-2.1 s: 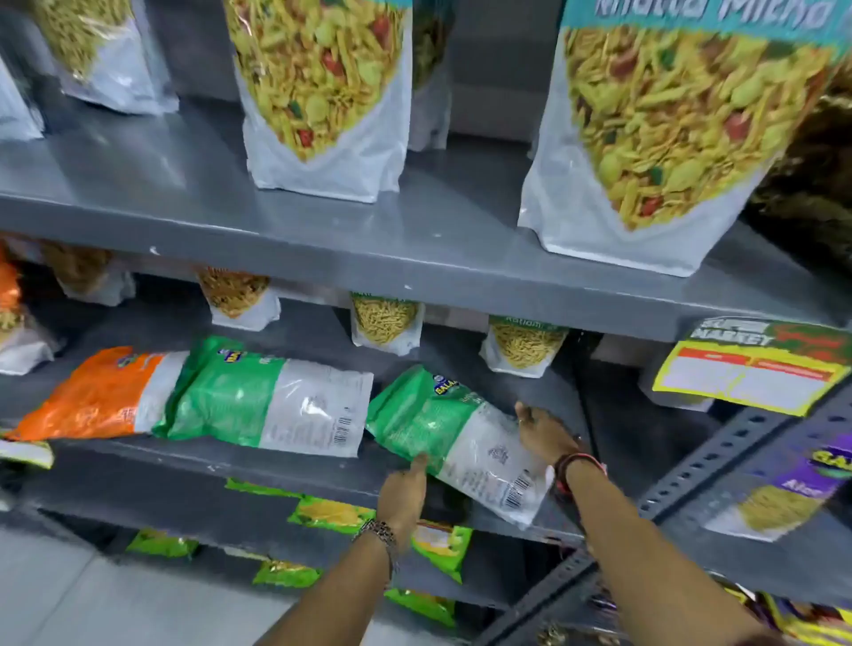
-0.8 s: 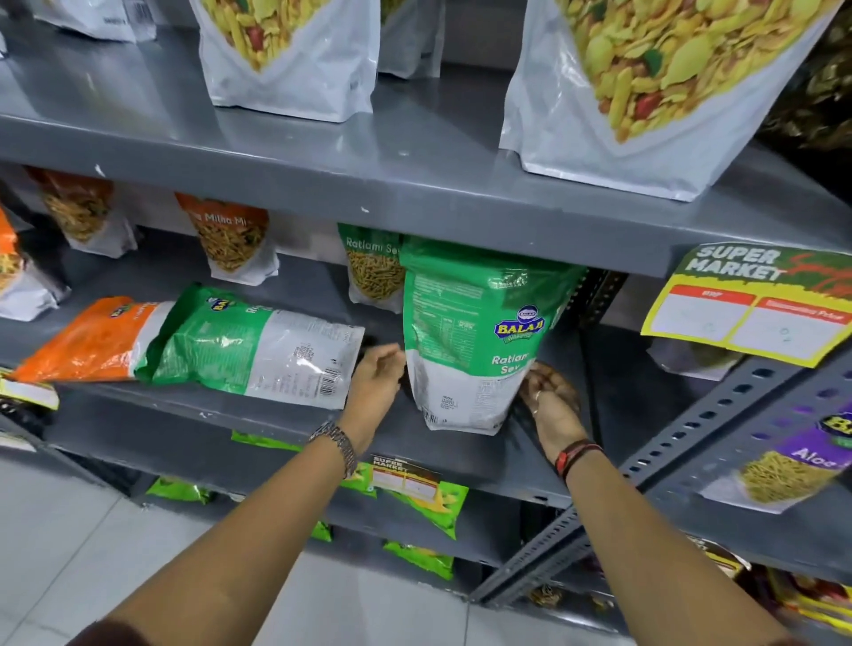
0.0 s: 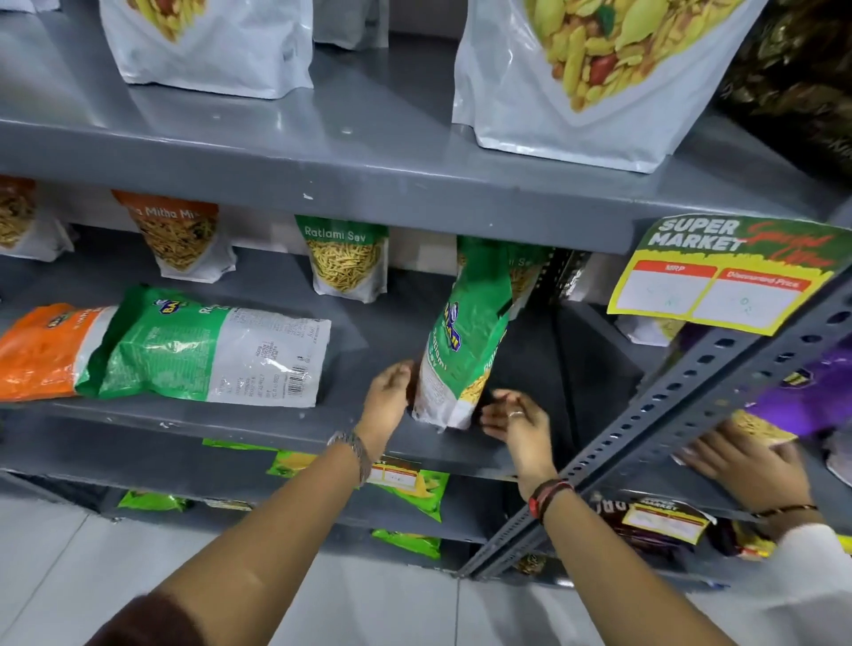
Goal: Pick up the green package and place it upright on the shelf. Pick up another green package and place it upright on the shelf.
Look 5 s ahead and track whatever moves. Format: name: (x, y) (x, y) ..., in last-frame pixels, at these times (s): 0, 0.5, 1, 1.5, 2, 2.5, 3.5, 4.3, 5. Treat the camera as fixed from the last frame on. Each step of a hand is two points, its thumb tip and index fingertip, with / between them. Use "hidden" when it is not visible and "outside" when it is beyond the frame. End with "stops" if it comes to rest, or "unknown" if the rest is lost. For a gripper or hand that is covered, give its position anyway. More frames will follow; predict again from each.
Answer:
green Ratlami Sev pouch: (463, 340) (458, 340) (492, 325) (517, 331) stops
green Ratlami Sev pouch: (213, 350) (213, 350) (213, 350) (213, 350) (199, 351) (173, 354) (278, 306) (287, 313) (300, 304)
left hand: (407, 373)/(418, 368) (438, 405)/(426, 392) (423, 354)/(444, 353) (281, 433)/(291, 425) (203, 392)/(232, 396) (164, 395)/(159, 408) (234, 341)/(251, 357) (246, 370)/(260, 370) (237, 334)/(276, 332)
right hand: (510, 400)/(490, 396) (530, 319)/(477, 320) (543, 387)/(529, 372) (425, 407)/(404, 393) (276, 295)/(276, 304) (268, 315)/(263, 323) (382, 313)/(356, 334) (400, 305)/(379, 315) (393, 333)/(365, 331)

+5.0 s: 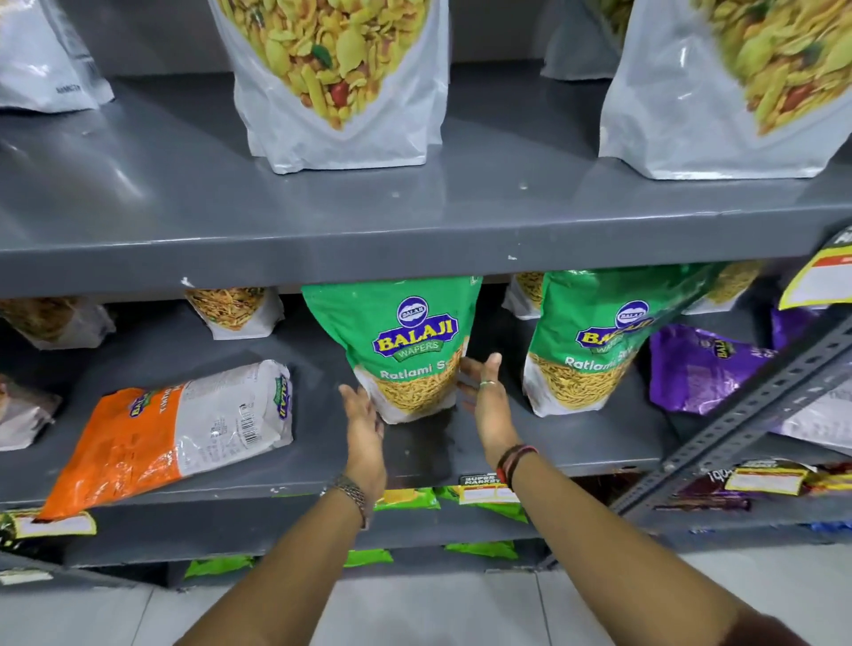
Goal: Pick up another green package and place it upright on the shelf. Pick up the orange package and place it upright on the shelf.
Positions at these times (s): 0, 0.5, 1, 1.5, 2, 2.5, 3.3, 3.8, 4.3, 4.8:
orange Tikha Mitha Mix pouch: (173, 433) (173, 433) (185, 428) (186, 429) (123, 385) (185, 354) (195, 367) (182, 366) (194, 354) (205, 346)
left hand: (346, 387)/(369, 376) (323, 450)/(333, 432) (181, 477)/(208, 470) (158, 480)/(187, 481) (46, 425)/(41, 434) (98, 387)/(110, 377) (168, 379)/(183, 385) (151, 431)/(175, 413) (119, 392)/(193, 383) (92, 410)/(119, 414)
right hand: (493, 356)/(456, 358) (435, 435)/(429, 438) (263, 364)/(270, 363) (202, 368)/(222, 366) (245, 368)/(207, 366) (263, 378)/(252, 373) (226, 418)/(205, 429) (246, 321)/(236, 339) (241, 367)/(257, 365) (226, 430)/(233, 423)

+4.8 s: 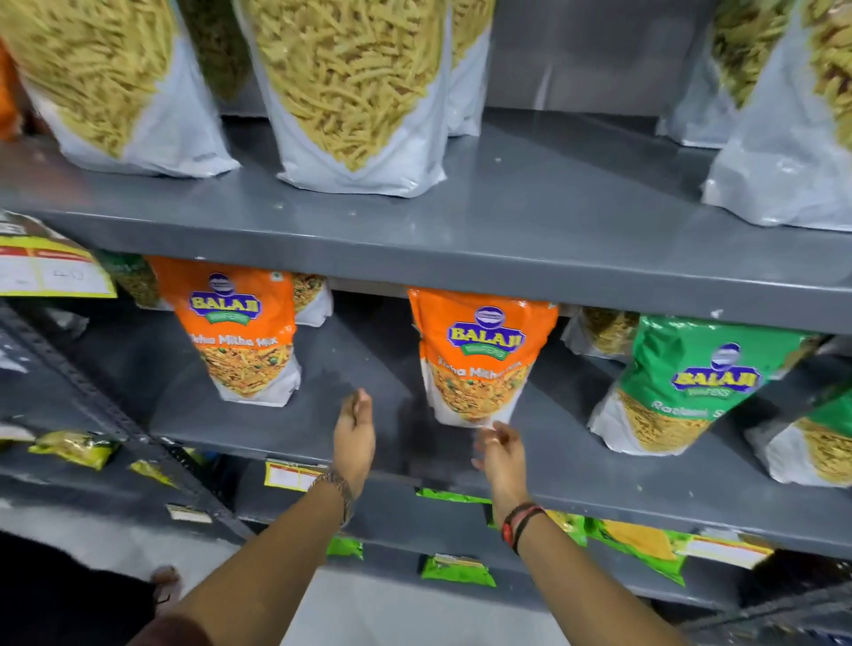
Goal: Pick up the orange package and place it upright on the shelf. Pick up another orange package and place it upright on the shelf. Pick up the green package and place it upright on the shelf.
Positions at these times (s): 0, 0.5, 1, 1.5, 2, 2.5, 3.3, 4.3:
orange Tikha Mitha Mix pouch: (479, 354) (479, 354) (479, 354) (479, 354) (479, 354) (445, 349) (422, 344) (411, 345)
left hand: (373, 388)/(371, 394) (207, 370)/(179, 351) (213, 364)/(201, 332) (216, 395)/(206, 388) (393, 408)/(390, 390) (407, 384)/(405, 375) (383, 380)/(381, 372) (579, 447)/(570, 427)
right hand: (483, 429)/(484, 423) (275, 381)/(305, 360) (234, 367)/(273, 343) (305, 399)/(322, 379) (498, 424)/(516, 410) (454, 400)/(478, 373) (435, 395)/(459, 371) (697, 452)/(708, 439)

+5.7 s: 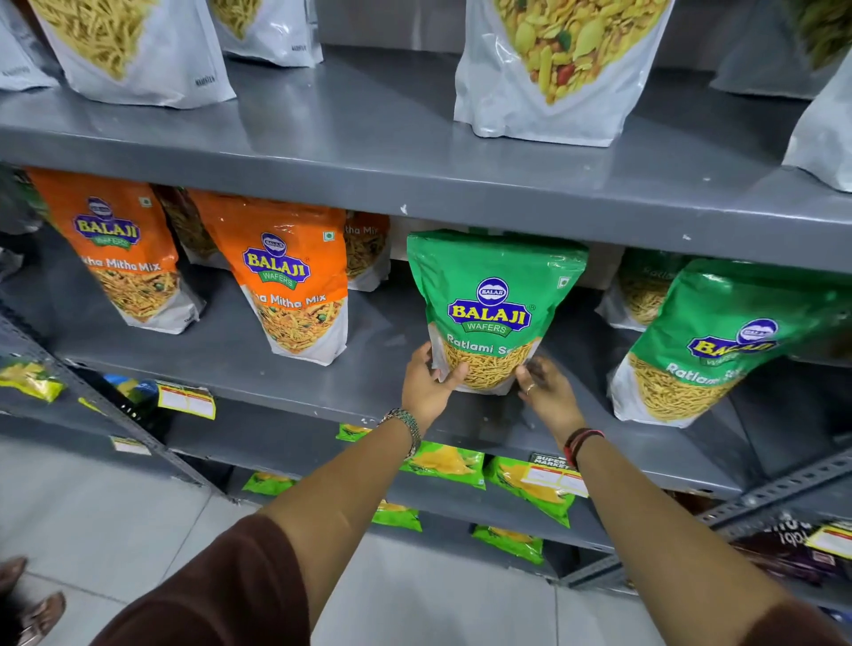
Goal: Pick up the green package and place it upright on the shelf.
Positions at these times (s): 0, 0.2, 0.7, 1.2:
green Ratlami Sev pouch: (712, 346) (712, 346) (669, 343) (644, 338)
left hand: (467, 365)/(446, 349) (451, 375)/(445, 387) (622, 399)/(595, 377) (637, 390)/(613, 382)
right hand: (518, 368)/(519, 359) (563, 398)/(559, 393) (738, 382)/(720, 384) (724, 368)/(688, 365)

